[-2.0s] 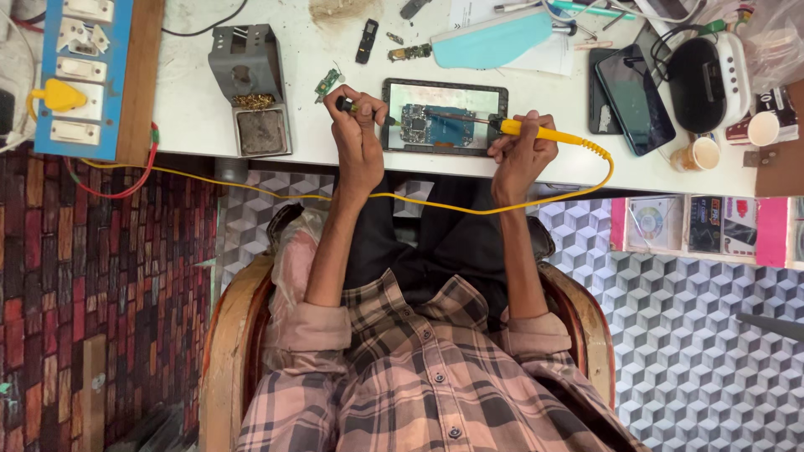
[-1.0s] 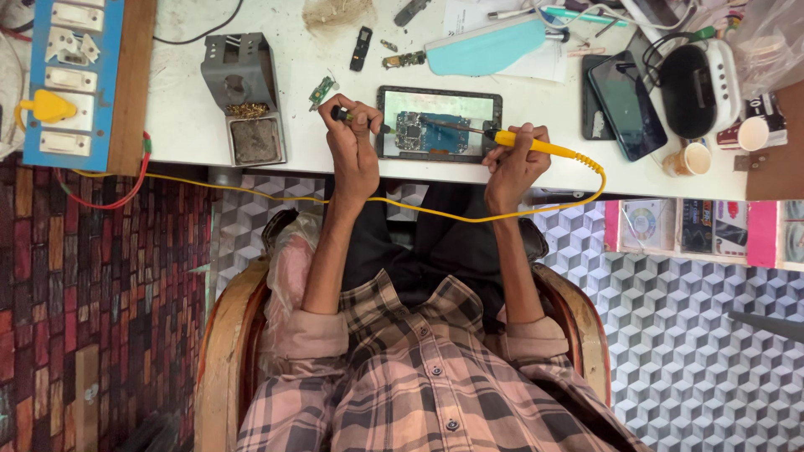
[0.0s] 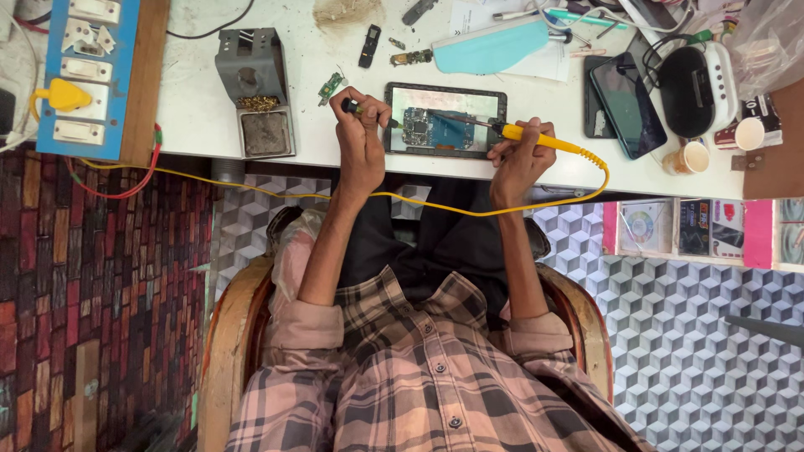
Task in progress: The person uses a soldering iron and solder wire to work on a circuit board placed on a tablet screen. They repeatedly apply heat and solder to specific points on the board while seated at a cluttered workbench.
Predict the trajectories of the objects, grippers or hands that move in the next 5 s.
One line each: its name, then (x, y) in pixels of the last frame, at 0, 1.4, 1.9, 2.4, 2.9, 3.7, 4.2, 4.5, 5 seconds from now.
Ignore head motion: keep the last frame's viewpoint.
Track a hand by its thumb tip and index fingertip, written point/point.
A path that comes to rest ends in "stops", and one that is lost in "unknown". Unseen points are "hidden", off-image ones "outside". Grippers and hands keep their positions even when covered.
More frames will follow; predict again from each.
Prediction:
yellow soldering iron: (518, 133) (520, 135) (519, 135) (517, 132) (518, 133) (517, 135) (521, 135) (546, 122) (543, 104)
right hand: (538, 121)/(519, 129) (542, 122)/(523, 131) (540, 121)/(521, 131) (538, 120)/(520, 130) (541, 119)/(522, 129) (538, 123)/(519, 131) (545, 124)/(525, 130) (565, 123)/(546, 117) (559, 106)/(539, 98)

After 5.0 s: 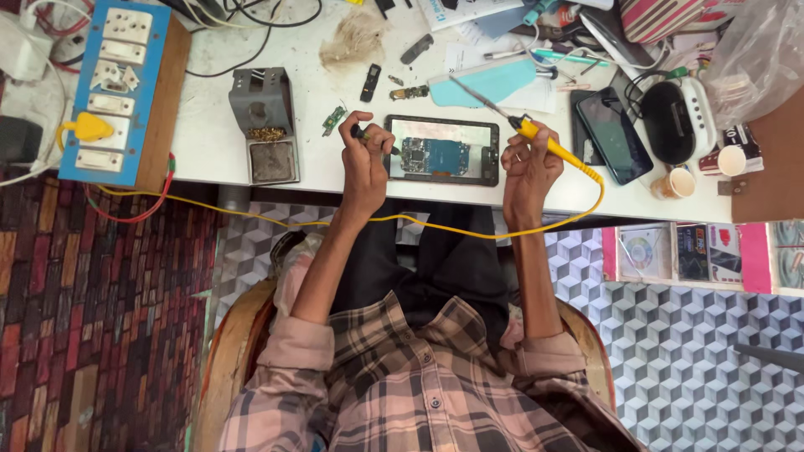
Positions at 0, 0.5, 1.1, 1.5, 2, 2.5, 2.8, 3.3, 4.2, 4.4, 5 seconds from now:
yellow soldering iron: (533, 132) (528, 146) (516, 150) (514, 151) (521, 152) (516, 144) (519, 142) (509, 143) stops
right hand: (547, 133)/(529, 127) (543, 134)/(529, 145) (533, 138)/(521, 146) (531, 142)/(521, 146) (536, 139)/(523, 146) (531, 133)/(519, 140) (534, 133)/(521, 139) (522, 132)/(516, 140) stops

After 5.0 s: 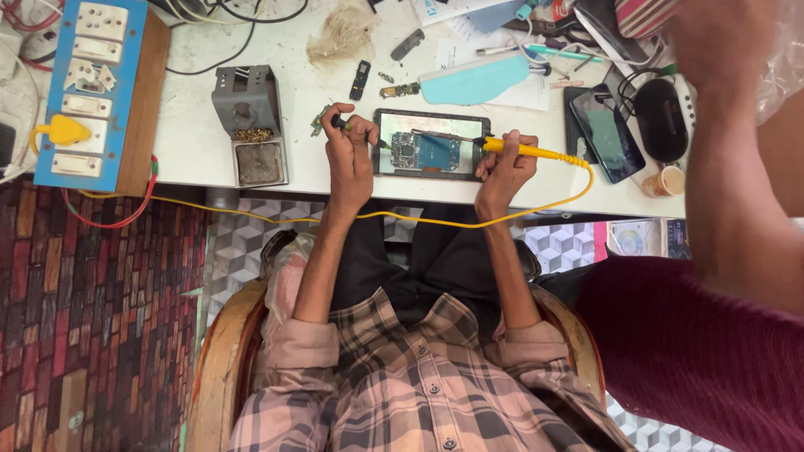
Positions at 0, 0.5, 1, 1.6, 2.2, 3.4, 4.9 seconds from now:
left hand: (358, 121)/(354, 109) (357, 120)/(354, 111) (363, 123)/(358, 116) (364, 121)/(357, 114) (362, 125)/(356, 119) (361, 127)/(357, 126) (371, 126)/(367, 118)

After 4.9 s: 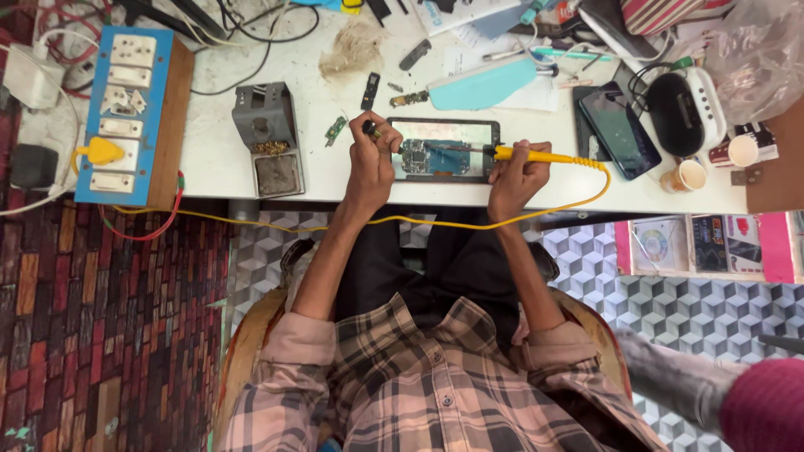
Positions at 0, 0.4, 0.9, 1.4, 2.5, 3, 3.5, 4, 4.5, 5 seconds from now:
yellow soldering iron: (510, 153) (493, 128) (489, 121) (490, 125) (519, 140) (523, 171) (518, 176) (519, 160) stops
black and green screwdriver: (382, 138) (383, 140) (385, 141) (384, 141) (381, 141) (386, 159) (386, 165) (382, 144) stops
left hand: (384, 131)/(381, 124) (384, 133)/(380, 125) (385, 133)/(382, 126) (386, 133)/(380, 126) (383, 132)/(376, 124) (391, 150)/(385, 151) (381, 154)/(376, 145) (380, 139)/(375, 130) stops
right hand: (526, 139)/(521, 153) (494, 108)/(498, 126) (472, 106)/(482, 122) (470, 108)/(483, 126) (536, 128)/(526, 140) (538, 155)/(536, 165) (530, 161)/(523, 172) (531, 148)/(520, 161) stops

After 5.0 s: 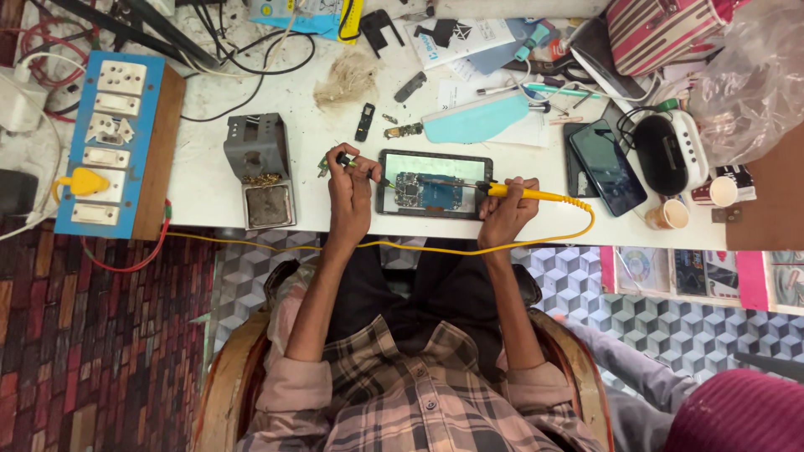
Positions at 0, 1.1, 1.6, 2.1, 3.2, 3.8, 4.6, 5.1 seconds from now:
black and green screwdriver: (363, 169) (316, 163) (303, 158) (325, 157) (359, 175) stops
grey metal soldering iron stand: (261, 171) (261, 171) (242, 165) (234, 165) stops
left hand: (359, 163)/(357, 154) (307, 154)/(308, 148) (293, 149)/(295, 139) (307, 146)/(316, 135) (358, 169)/(355, 163) (357, 164)/(353, 161) (346, 158)/(354, 151) (349, 163)/(354, 156)
right hand: (520, 179)/(509, 190) (515, 174)/(508, 187) (512, 172)/(508, 186) (513, 172)/(506, 185) (517, 160)/(507, 174) stops

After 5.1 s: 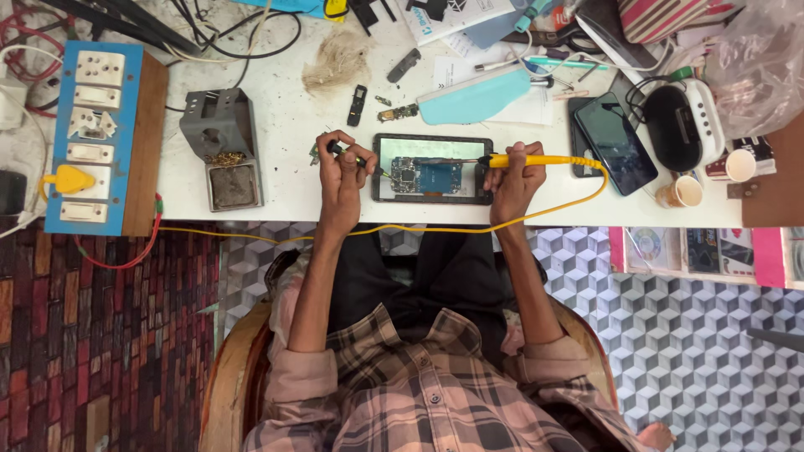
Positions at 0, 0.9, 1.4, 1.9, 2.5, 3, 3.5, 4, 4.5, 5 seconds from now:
yellow soldering iron: (505, 161) (519, 178) (522, 179) (523, 176) (513, 172) (508, 173) (508, 175) stops
black and green screwdriver: (357, 159) (359, 174) stops
blue circuit board: (426, 176) (426, 176) (426, 176) (426, 176) (426, 176) (426, 176) (426, 176) (428, 193) stops
left hand: (347, 149)/(352, 142) (356, 169)/(360, 166) (355, 168)/(358, 161) (352, 163)/(356, 160) (354, 162)/(356, 158) (349, 165)/(355, 159) (346, 164)/(356, 157) (346, 165)/(358, 158) (345, 164)/(355, 155) (341, 164)/(351, 152)
right hand: (521, 143)/(511, 158) (535, 164)/(530, 176) (538, 165)/(528, 177) (542, 160)/(529, 171) (529, 157)/(517, 170) (521, 159)/(513, 171) stops

